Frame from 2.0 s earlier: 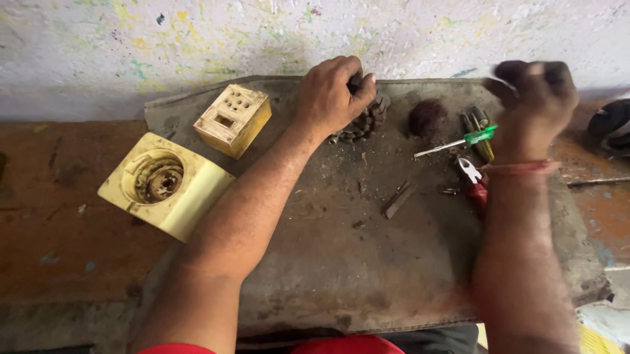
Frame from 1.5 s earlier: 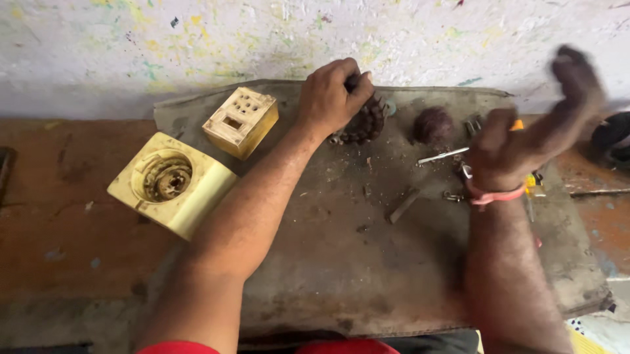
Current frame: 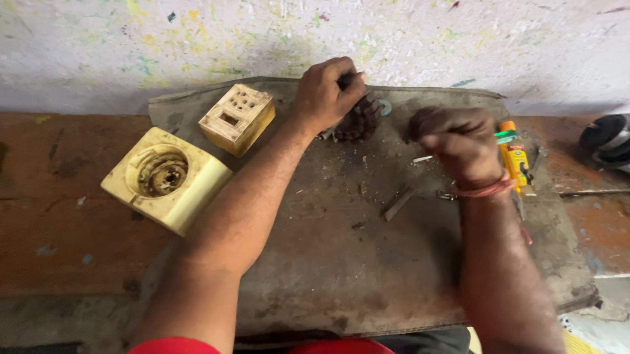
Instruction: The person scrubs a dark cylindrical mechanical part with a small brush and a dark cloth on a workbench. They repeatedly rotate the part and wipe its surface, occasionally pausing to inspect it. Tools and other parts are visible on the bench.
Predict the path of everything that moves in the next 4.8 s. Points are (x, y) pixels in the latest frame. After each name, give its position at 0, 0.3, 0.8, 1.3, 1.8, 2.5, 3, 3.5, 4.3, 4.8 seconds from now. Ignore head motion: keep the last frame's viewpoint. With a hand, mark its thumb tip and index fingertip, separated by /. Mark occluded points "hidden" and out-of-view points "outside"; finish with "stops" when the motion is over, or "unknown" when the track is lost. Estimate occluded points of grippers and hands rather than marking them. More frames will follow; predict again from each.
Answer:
left hand: (364, 77)/(353, 84) (361, 82)/(352, 83) (368, 87)/(353, 89) (371, 92)/(354, 95) (374, 89)/(359, 91) (364, 82)/(352, 83) (364, 95)/(352, 96) (356, 85)/(350, 89) (360, 87)/(354, 85) (351, 81)/(344, 85)
right hand: (426, 147)/(427, 151) (462, 117)/(461, 125) (411, 113)/(418, 84) (375, 123)/(379, 126) (379, 120)/(384, 123) (407, 156)/(414, 162) (476, 87)/(477, 92) (483, 81)/(503, 65) (380, 132)/(382, 133) (447, 98)/(452, 111)

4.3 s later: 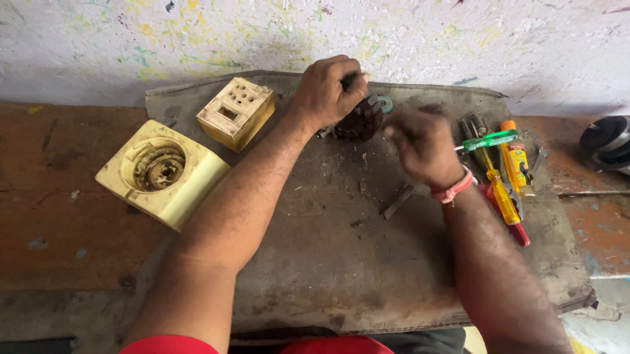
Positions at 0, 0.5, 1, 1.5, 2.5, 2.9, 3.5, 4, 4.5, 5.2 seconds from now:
left hand: (368, 81)/(360, 79) (358, 75)/(351, 78) (364, 70)/(355, 74) (370, 72)/(357, 78) (372, 77)/(360, 80) (370, 78)/(357, 83) (365, 70)/(355, 75) (367, 73)/(355, 78) (360, 70)/(352, 74) (368, 73)/(356, 74)
right hand: (386, 128)/(389, 129) (456, 94)/(461, 108) (509, 86)/(524, 71) (389, 122)/(390, 108) (444, 121)/(449, 132) (519, 91)/(512, 102) (433, 110)/(437, 82) (397, 116)/(396, 117) (498, 87)/(487, 94) (406, 106)/(421, 67)

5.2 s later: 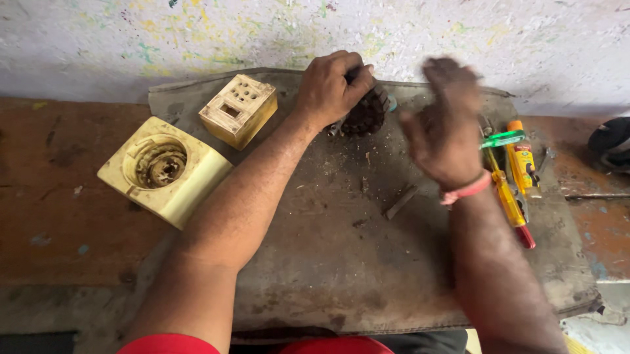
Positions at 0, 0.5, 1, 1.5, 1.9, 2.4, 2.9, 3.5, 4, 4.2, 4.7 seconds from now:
right hand: (411, 105)/(428, 66) (461, 91)/(459, 102) (436, 102)/(451, 65) (557, 77)/(544, 78) (393, 111)/(399, 77) (584, 73)/(595, 63) (475, 87)/(469, 88) (398, 115)/(398, 96) (522, 73)/(553, 51) (396, 121)/(400, 86) (472, 93)/(490, 69)

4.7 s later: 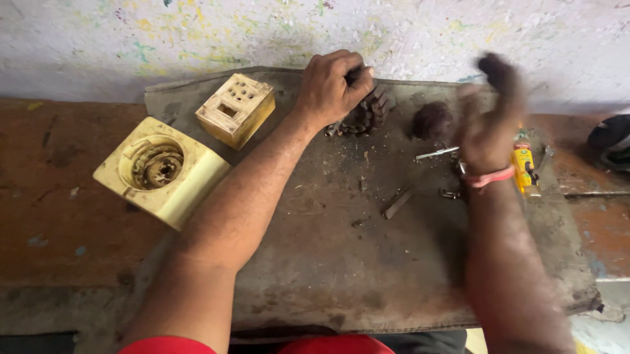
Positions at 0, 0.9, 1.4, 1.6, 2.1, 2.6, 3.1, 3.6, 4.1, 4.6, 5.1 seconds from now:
dark round slotted motor stator: (363, 111) (362, 108) (361, 112) (356, 113) (341, 115) (353, 159) stops
ball of dark copper wire: (433, 121) (433, 121) (433, 121) (433, 121) (436, 125) (534, 93) outside outside outside (466, 60) (505, 91)
left hand: (370, 71)/(362, 74) (369, 68)/(361, 74) (369, 72)/(359, 79) (368, 71)/(359, 76) (333, 80)/(323, 89) (371, 86)/(351, 75) (434, 39)/outside (452, 34)/outside (461, 61)/(431, 19) (441, 106)/(438, 59) (446, 122)/(456, 87)
right hand: (471, 90)/(490, 65) (523, 80)/(546, 56) (394, 120)/(394, 111) (542, 69)/(526, 77) (416, 138)/(429, 97) (521, 86)/(496, 65) (563, 90)/(551, 36) (485, 87)/(510, 62) (441, 120)/(461, 6) (474, 70)/(463, 80) (493, 70)/(477, 87)

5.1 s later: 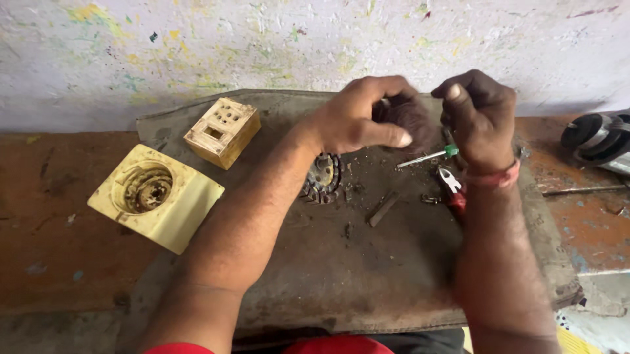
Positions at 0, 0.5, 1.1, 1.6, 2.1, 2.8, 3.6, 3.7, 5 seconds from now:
ball of dark copper wire: (408, 123) (404, 111) (405, 115) (415, 138) (419, 121) (396, 94) (403, 114) (349, 52) (340, 46)
left hand: (407, 135)/(415, 102) (390, 121)/(410, 91) (410, 124)/(417, 98) (412, 137)/(425, 115) (401, 117)/(422, 101) (416, 99)/(403, 73) (377, 111)/(410, 99) (347, 48)/(359, 27) (316, 34)/(349, 24)
right hand: (446, 86)/(434, 101) (446, 83)/(433, 107) (450, 88)/(439, 106) (457, 88)/(446, 101) (447, 93)/(437, 111) (413, 131)/(412, 143) (450, 97)/(445, 111) (411, 109)/(406, 119) (441, 87)/(418, 77)

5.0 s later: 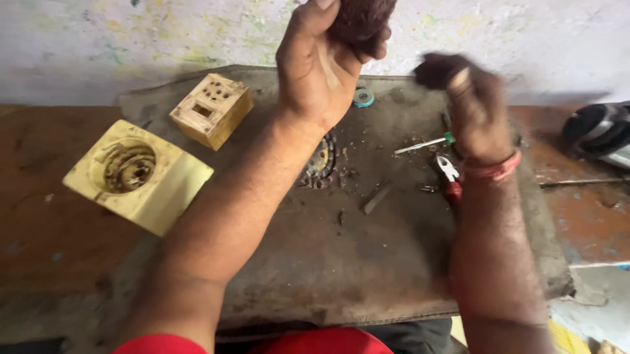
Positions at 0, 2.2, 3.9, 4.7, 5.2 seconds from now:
ball of dark copper wire: (362, 16) hidden hidden hidden (393, 28)
red-handled pliers: (452, 185) (452, 185) (471, 198) (536, 173) (526, 191)
yellow-handled screwdriver: hidden (627, 181) (488, 181) stops
right hand: (456, 75)/(431, 65) (618, 189)/(622, 190) (479, 202)/(495, 180) (556, 179)/(555, 161) (525, 148)/(546, 114)

